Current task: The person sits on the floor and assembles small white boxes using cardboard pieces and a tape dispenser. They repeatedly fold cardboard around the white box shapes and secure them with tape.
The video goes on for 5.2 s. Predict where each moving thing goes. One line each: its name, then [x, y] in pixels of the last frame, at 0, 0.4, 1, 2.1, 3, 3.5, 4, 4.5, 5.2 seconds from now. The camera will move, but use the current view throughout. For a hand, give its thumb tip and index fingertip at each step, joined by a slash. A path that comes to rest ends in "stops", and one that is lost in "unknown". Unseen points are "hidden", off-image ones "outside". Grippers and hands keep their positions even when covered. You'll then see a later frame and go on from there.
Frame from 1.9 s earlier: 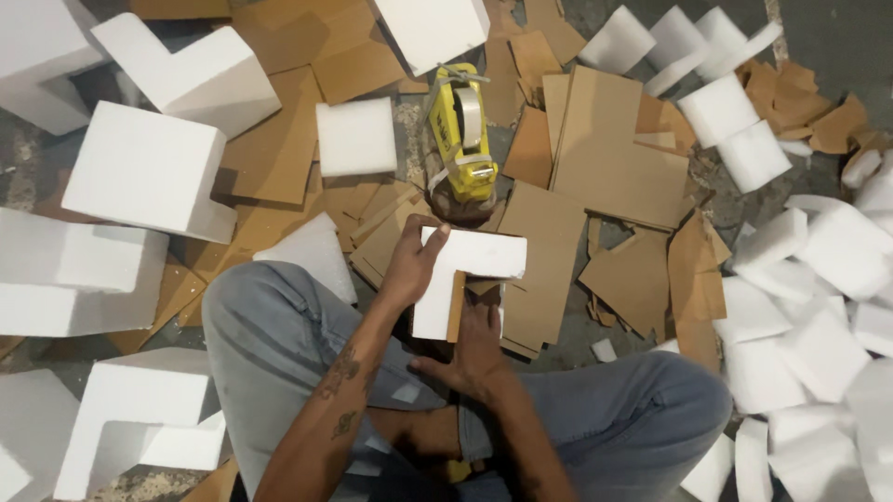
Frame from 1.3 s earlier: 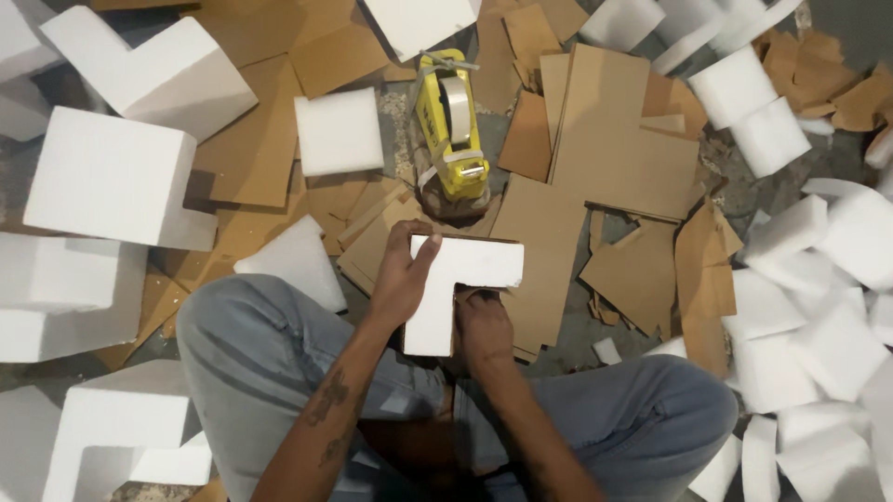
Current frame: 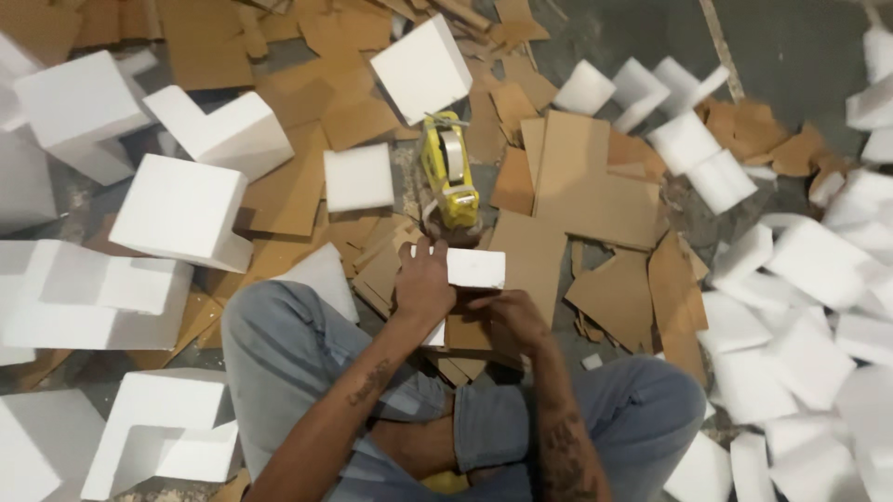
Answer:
white foam corner block with brown cardboard cover: [466, 293] [455, 274] [458, 266] [469, 272] [446, 292] [460, 294] [463, 290] stops
left hand: [442, 288]/[440, 249] [436, 274]/[429, 232] [436, 262]/[433, 228] [451, 278]/[444, 233] [432, 326]/[401, 292] [444, 277]/[449, 254] [447, 265]/[447, 247] [456, 254]/[444, 242] [453, 259]/[448, 241]
right hand: [491, 302]/[478, 305] [495, 202]/[491, 209] [469, 280]/[474, 289] [470, 218]/[472, 227] [485, 298]/[492, 272] [482, 296]/[479, 264] [465, 191]/[471, 200] [483, 275]/[481, 291] [470, 221]/[469, 231]

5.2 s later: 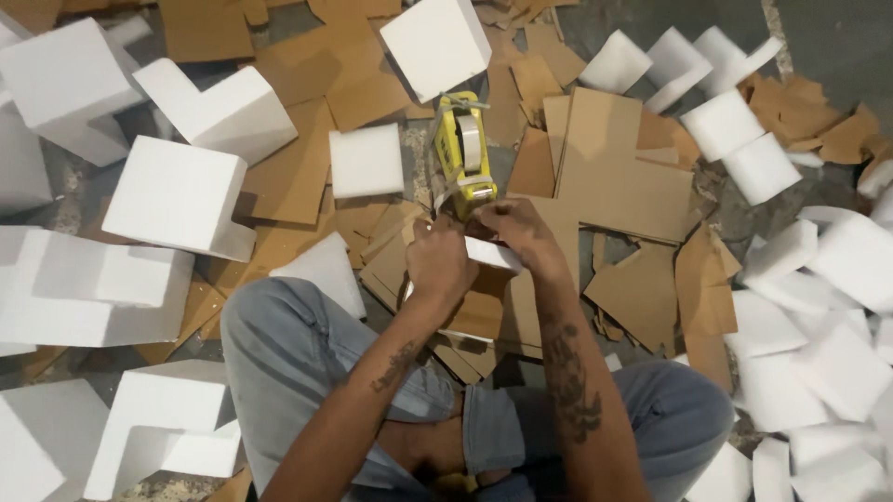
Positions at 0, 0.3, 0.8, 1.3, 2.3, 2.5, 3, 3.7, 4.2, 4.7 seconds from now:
white foam corner block with brown cardboard cover: [476, 283] [479, 283] [444, 301] [471, 309] [477, 286] [473, 291] [479, 290] [485, 297] [486, 303] [464, 315]
left hand: [461, 256]/[456, 236] [465, 258]/[463, 237] [384, 319]/[385, 282] [459, 311]/[464, 239] [460, 265]/[466, 234] [471, 268]/[466, 239] [459, 268]/[469, 238] [466, 268]/[472, 231] [466, 282]/[478, 249] [415, 354]/[414, 312]
right hand: [480, 214]/[479, 223] [484, 234]/[487, 234] [501, 305]/[496, 286] [480, 317]/[485, 264] [507, 288]/[507, 313] [485, 290]/[500, 307] [519, 229]/[515, 225] [488, 219]/[487, 211] [486, 231]/[494, 227] [546, 307]/[533, 300]

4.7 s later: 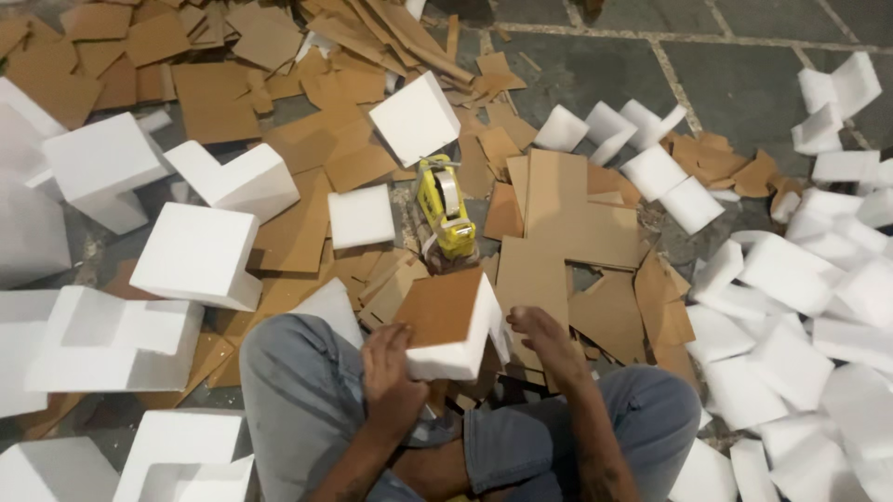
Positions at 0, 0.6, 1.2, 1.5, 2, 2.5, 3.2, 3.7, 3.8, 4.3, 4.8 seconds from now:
white foam corner block with brown cardboard cover: [452, 326] [472, 328] [465, 327] [469, 322] [466, 313] [471, 316] [467, 311] [467, 312] [465, 318] [472, 360] [581, 228]
left hand: [413, 368]/[408, 326] [430, 382]/[410, 320] [453, 296]/[439, 280] [462, 286]/[437, 259] [461, 280]/[437, 265] [459, 277]/[433, 260] [473, 286]/[427, 256] [472, 289]/[429, 261] [475, 294]/[436, 265] [488, 412]/[466, 371] [287, 292]/[213, 275]
right hand: [524, 315]/[514, 315] [525, 346]/[538, 304] [491, 326]/[485, 321] [499, 287]/[500, 289] [452, 208]/[458, 219] [482, 301]/[507, 309] [463, 242]/[467, 242] [471, 249]/[472, 261] [468, 257]/[470, 269] [513, 326]/[503, 336] [564, 276]/[553, 275]

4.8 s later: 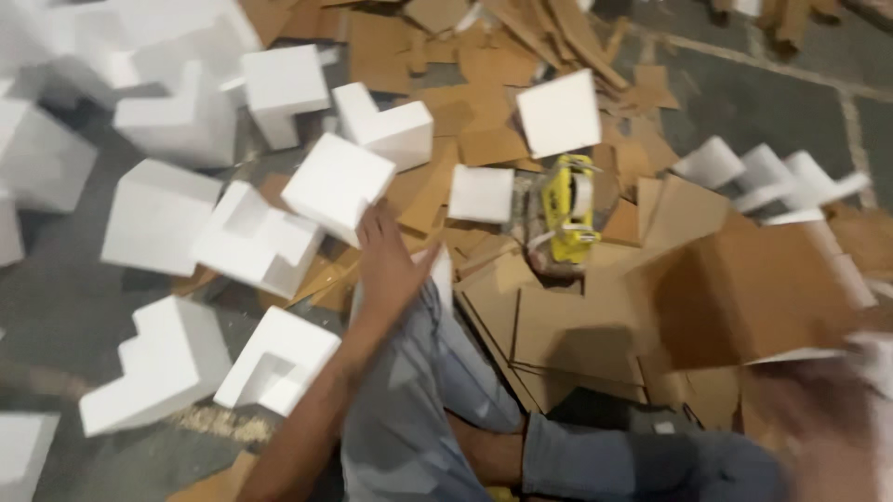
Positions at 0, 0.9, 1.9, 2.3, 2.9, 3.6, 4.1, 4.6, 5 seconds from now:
white foam corner block: [339, 188] [349, 170] [601, 353] [610, 378] [605, 357] [601, 355] [600, 360] [595, 357] [607, 359]
left hand: [437, 242]/[383, 202] [346, 196]/[310, 169] [602, 316]/[606, 280] [530, 322]/[510, 273] [523, 325]/[505, 307] [524, 322]/[506, 308] [550, 298]/[537, 323] [618, 356]/[575, 320] [627, 368]/[597, 313]
right hand: [711, 336]/[693, 329] [620, 326]/[667, 330] [643, 362]/[664, 347] [658, 390]/[711, 383] [642, 365]/[668, 330] [630, 363]/[656, 330] [626, 365]/[653, 317] [621, 368]/[649, 317] [620, 361]/[646, 316]

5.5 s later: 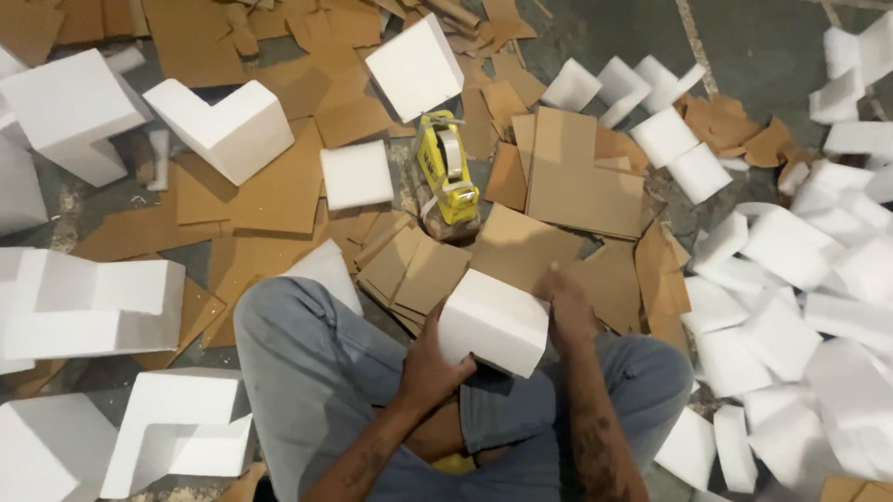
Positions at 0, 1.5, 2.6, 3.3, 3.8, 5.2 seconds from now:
white foam corner block: [493, 323] [500, 435] [520, 470] [510, 490] [508, 478] [474, 466]
L-shaped brown cardboard sheet: [523, 258] [482, 385] [502, 434] [517, 465] [518, 444] [476, 425]
left hand: [474, 352]/[447, 293] [424, 439]/[438, 411] outside/[484, 486] outside/[457, 454] [492, 498]/[465, 425] outside/[472, 491]
right hand: [552, 297]/[551, 268] [538, 342]/[494, 349] [539, 395]/[496, 393] [498, 365]/[480, 394] [442, 357]/[431, 377] outside/[491, 393]

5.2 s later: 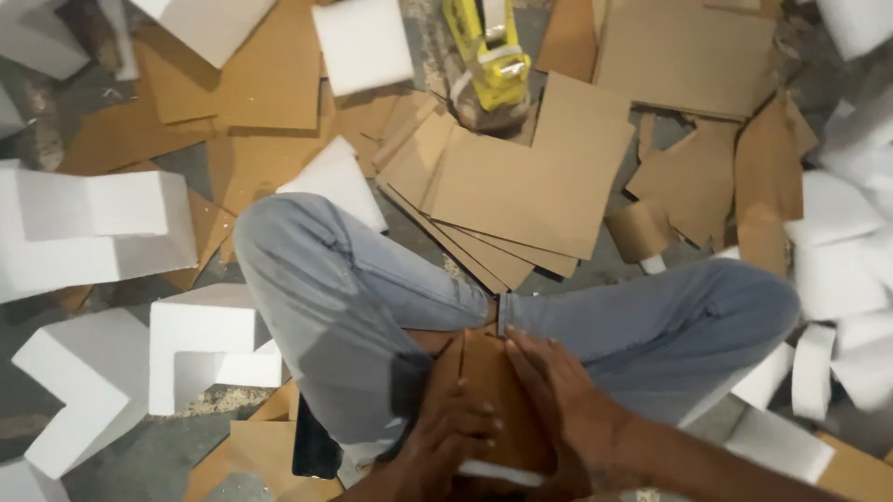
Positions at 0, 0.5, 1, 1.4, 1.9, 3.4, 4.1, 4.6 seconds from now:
white foam corner block: [488, 418] [482, 420] [508, 405] [515, 278] [500, 226] [500, 211] [498, 209] [493, 207]
L-shaped brown cardboard sheet: [488, 390] [479, 393] [506, 379] [526, 218] [518, 173] [509, 149] [510, 151] [505, 142]
small curled cardboard scrap: [639, 231] [639, 231] [639, 231] [639, 231] [639, 231] [640, 221] [763, 176] hidden
left hand: [500, 478]/[485, 445] [500, 478]/[486, 453] [503, 447]/[481, 416] [512, 259]/[488, 230] [494, 169]/[476, 168] [489, 142]/[474, 149] [490, 140]/[472, 149] [495, 133]/[476, 143]
right hand: [522, 491]/[511, 341] [499, 461]/[496, 354] [537, 472]/[528, 334] [565, 293]/[543, 203] [567, 196]/[560, 176] [621, 231]/[631, 187] [816, 164]/[805, 164] [571, 170]/[569, 157]

